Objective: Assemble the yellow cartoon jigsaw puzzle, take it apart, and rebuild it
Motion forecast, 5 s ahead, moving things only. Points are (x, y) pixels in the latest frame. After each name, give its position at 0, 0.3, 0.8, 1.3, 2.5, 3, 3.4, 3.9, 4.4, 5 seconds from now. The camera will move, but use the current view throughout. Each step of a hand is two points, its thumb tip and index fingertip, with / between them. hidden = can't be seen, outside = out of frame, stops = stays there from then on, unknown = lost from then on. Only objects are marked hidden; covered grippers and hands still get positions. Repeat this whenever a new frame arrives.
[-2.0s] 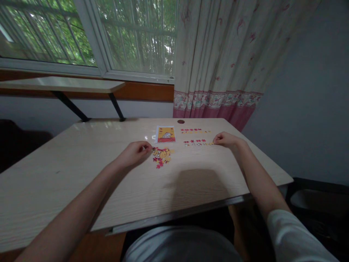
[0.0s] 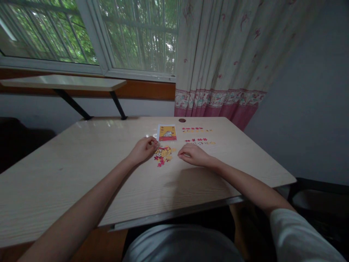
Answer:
pink puzzle piece: (158, 146) (169, 150) (174, 155) (194, 136) (206, 125) (205, 128) stops
yellow puzzle piece: hidden hidden hidden hidden hidden hidden hidden (164, 148) (171, 151) (176, 149)
left hand: (157, 146)/(157, 146) (169, 149)/(169, 148) (172, 152)/(171, 148) (156, 149)/(157, 150) (153, 149)/(155, 147) (152, 149)/(155, 146) (153, 150)/(155, 149) (166, 153)/(164, 152) (169, 154)/(168, 155) (167, 149)/(166, 150)
right hand: (180, 156)/(179, 158) (178, 154)/(176, 153) (175, 159)/(173, 153) (194, 137)/(194, 132) (205, 126)/(207, 125) (204, 130)/(206, 129) unknown

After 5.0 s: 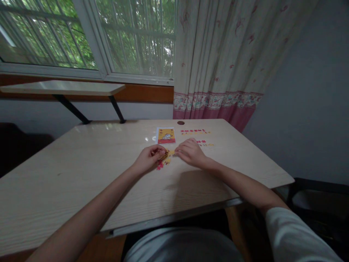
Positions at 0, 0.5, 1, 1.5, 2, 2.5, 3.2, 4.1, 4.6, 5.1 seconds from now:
yellow puzzle piece: (174, 153) (187, 138) (212, 142) (219, 145) stops
yellow puzzle piece: hidden hidden hidden hidden hidden (165, 153) (171, 152) (174, 152) (193, 138) (197, 134)
left hand: (165, 152)/(165, 153) (155, 150)/(155, 151) (155, 151)/(155, 152) (154, 151)/(155, 151) (157, 152)/(158, 153) (164, 155)/(164, 154) (169, 153)/(169, 151) (169, 155)/(171, 153) (152, 151)/(154, 150) (151, 151)/(154, 151)
right hand: (177, 153)/(176, 153) (190, 140)/(189, 140) (215, 141)/(216, 143) (219, 146)/(221, 146) (211, 141)/(211, 142) (183, 155)/(181, 156) (176, 157)/(173, 153) (178, 153)/(178, 148) (195, 140)/(194, 136) (198, 137)/(197, 133)

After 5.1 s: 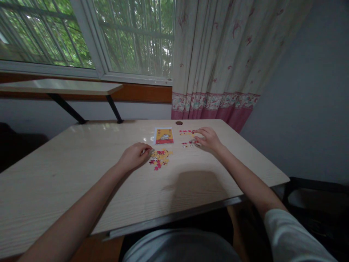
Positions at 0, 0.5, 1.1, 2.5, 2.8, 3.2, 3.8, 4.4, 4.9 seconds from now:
yellow puzzle piece: (194, 135) (213, 133) (213, 133) stops
left hand: (149, 151)/(151, 151) (149, 152)/(151, 152) (149, 152)/(151, 151) (151, 152)/(153, 153) (156, 156)/(159, 155) (160, 158)/(162, 158) (161, 159)/(164, 159) (166, 162)/(169, 162) (167, 159)/(168, 161)
right hand: (196, 138)/(195, 133) (215, 134)/(215, 132) (214, 135)/(213, 134) (212, 134)/(210, 132) (189, 144)/(185, 142) (173, 160)/(172, 159) (176, 162)/(174, 160) (172, 159)/(171, 157) (169, 160)/(169, 155)

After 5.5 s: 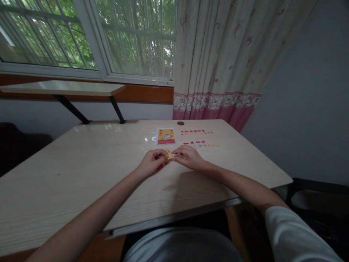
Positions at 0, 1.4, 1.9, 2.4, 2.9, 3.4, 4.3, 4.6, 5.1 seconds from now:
yellow puzzle piece: (171, 155) (186, 136) stops
yellow puzzle piece: hidden hidden hidden hidden (166, 154) (167, 154) (168, 154) (177, 143) (184, 136)
left hand: (169, 157)/(168, 160) (157, 153)/(157, 154) (156, 153)/(157, 154) (161, 157)/(162, 157) (163, 158)/(164, 158) (166, 158)/(166, 155) (165, 157)/(164, 155) (164, 156)/(163, 153) (162, 155)/(161, 156)
right hand: (173, 159)/(172, 155) (186, 140)/(187, 139) (186, 139)/(185, 137) (171, 157)/(166, 153) (171, 156)/(169, 154) (169, 158)/(167, 157) (171, 154)/(171, 154) (181, 143)/(180, 144) (188, 137)/(186, 137)

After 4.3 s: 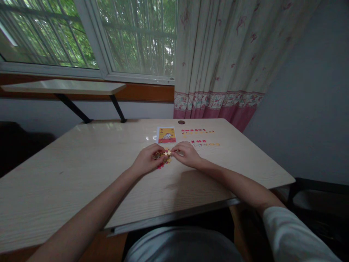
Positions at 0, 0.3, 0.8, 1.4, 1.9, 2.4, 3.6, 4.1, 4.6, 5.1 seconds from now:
yellow puzzle piece: (168, 153) (178, 142) (185, 135) (210, 134) (224, 144) stops
pink puzzle piece: hidden hidden hidden hidden (162, 151) (162, 151) (167, 153) (171, 158) (186, 142) (199, 131)
left hand: (165, 156)/(164, 154) (165, 155)/(164, 152) (163, 154)/(162, 155) (155, 151)/(156, 151) (161, 152)/(161, 151) (162, 152)/(162, 151) (167, 152)/(166, 143) (170, 156)/(168, 144) (161, 150)/(161, 142) (154, 151)/(155, 152)
right hand: (172, 153)/(172, 153) (182, 142)/(181, 143) (188, 136)/(187, 136) (211, 135)/(212, 135) (225, 144)/(227, 144) (225, 144)/(226, 145) (179, 153)/(177, 150) (174, 160)/(173, 156) (189, 144)/(187, 141) (201, 133)/(201, 130)

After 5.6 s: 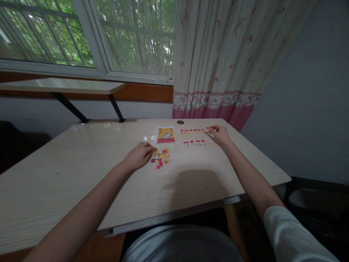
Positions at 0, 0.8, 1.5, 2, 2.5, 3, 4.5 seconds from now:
yellow patterned puzzle piece: hidden (155, 151) (163, 153) (170, 154) (192, 133) (192, 134) hidden
right hand: (209, 130)/(209, 129) (207, 130)/(208, 130) (180, 147)/(179, 146) (174, 156)/(173, 156) (193, 136)/(192, 136) (195, 137)/(193, 137) (185, 151)/(185, 153)

